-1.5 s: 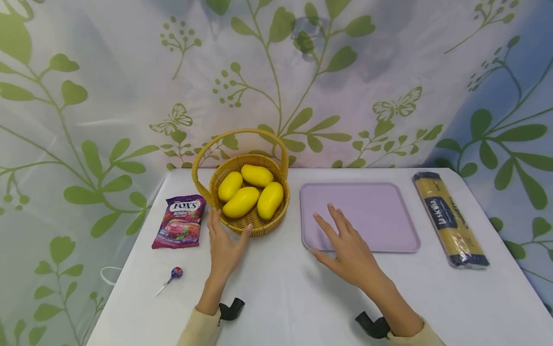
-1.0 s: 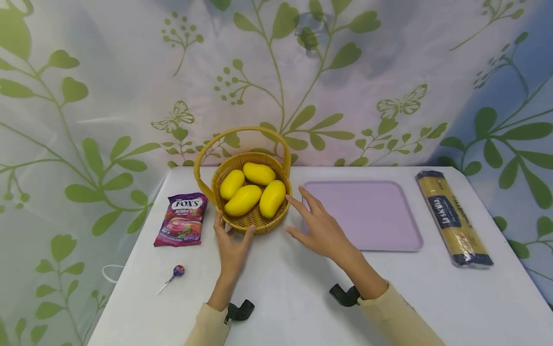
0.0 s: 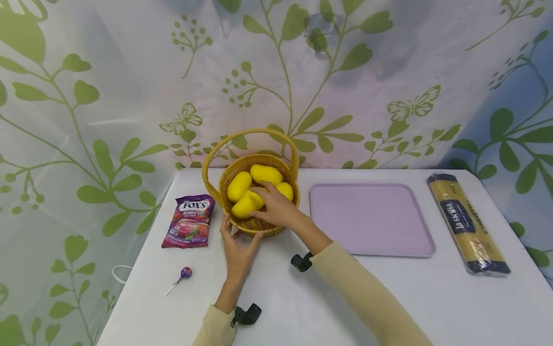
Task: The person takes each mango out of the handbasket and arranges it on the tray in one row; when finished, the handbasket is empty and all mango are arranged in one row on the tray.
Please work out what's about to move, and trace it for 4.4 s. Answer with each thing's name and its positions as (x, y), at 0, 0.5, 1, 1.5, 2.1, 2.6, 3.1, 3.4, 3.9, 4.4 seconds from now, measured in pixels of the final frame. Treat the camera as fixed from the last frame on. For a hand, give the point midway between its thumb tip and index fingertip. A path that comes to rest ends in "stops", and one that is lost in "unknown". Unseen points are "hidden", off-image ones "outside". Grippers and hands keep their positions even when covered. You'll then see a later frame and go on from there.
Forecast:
yellow mango: (247, 204) (247, 204) (251, 205) (251, 205) (252, 205) (266, 199) (297, 200) (319, 203) (334, 208) (333, 210)
right hand: (253, 202) (246, 206) (247, 211) (246, 212) (248, 211) (260, 206) (294, 205) (315, 208) (331, 213) (331, 216)

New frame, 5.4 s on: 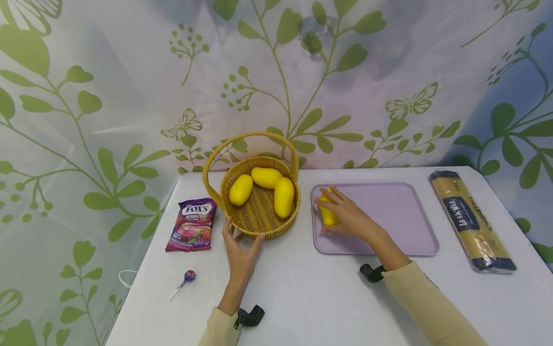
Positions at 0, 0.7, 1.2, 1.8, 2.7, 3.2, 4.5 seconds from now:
yellow mango: (283, 197) (283, 197) (276, 200) (270, 201) (265, 205) hidden (300, 191)
right hand: (322, 217) (283, 203) (267, 207) (268, 207) (264, 211) unknown

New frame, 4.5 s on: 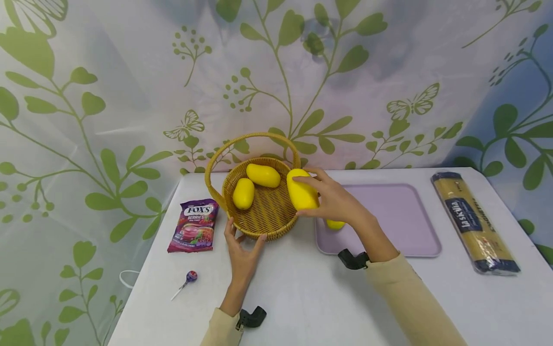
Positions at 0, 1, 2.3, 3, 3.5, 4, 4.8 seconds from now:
yellow mango: (302, 191) (355, 200) (360, 209) stops
right hand: (300, 197) (354, 203) (360, 210) (360, 207) (338, 214) (294, 223) (263, 204)

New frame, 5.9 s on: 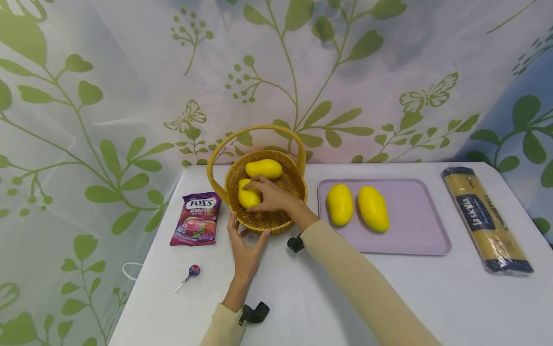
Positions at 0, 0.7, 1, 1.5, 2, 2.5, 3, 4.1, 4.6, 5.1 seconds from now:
yellow mango: (248, 194) (249, 198) (250, 198) (257, 195) (264, 193) (271, 194) (292, 193) (377, 187) (403, 195) (406, 205)
right hand: (248, 200) (249, 203) (249, 203) (258, 200) (265, 199) (272, 201) (293, 202) (378, 195) (403, 202) (406, 211)

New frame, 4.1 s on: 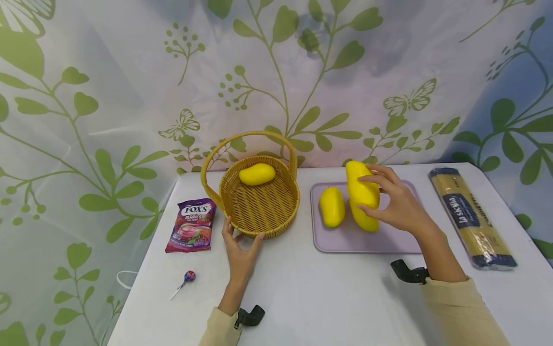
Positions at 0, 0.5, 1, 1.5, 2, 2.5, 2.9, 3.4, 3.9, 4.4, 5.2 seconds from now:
yellow mango: (362, 186) (388, 194) (392, 203) (389, 208) stops
right hand: (366, 195) (390, 201) (394, 210) (391, 215) (391, 216) (393, 211) (383, 201) (341, 197) (306, 201) (281, 200) (259, 181)

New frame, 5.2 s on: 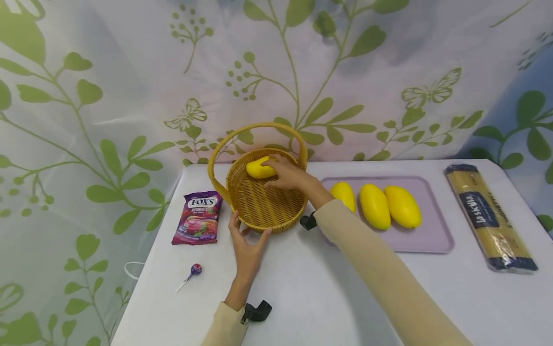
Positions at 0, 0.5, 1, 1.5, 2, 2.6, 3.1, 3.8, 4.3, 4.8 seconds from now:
yellow mango: (263, 167) (260, 185) (275, 196) (274, 191) (272, 191) (284, 183) (309, 190) (331, 192) (385, 187) (433, 191)
right hand: (266, 176) (262, 188) (269, 200) (270, 194) (272, 194) (284, 187) (309, 195) (333, 199) (389, 193) (436, 192)

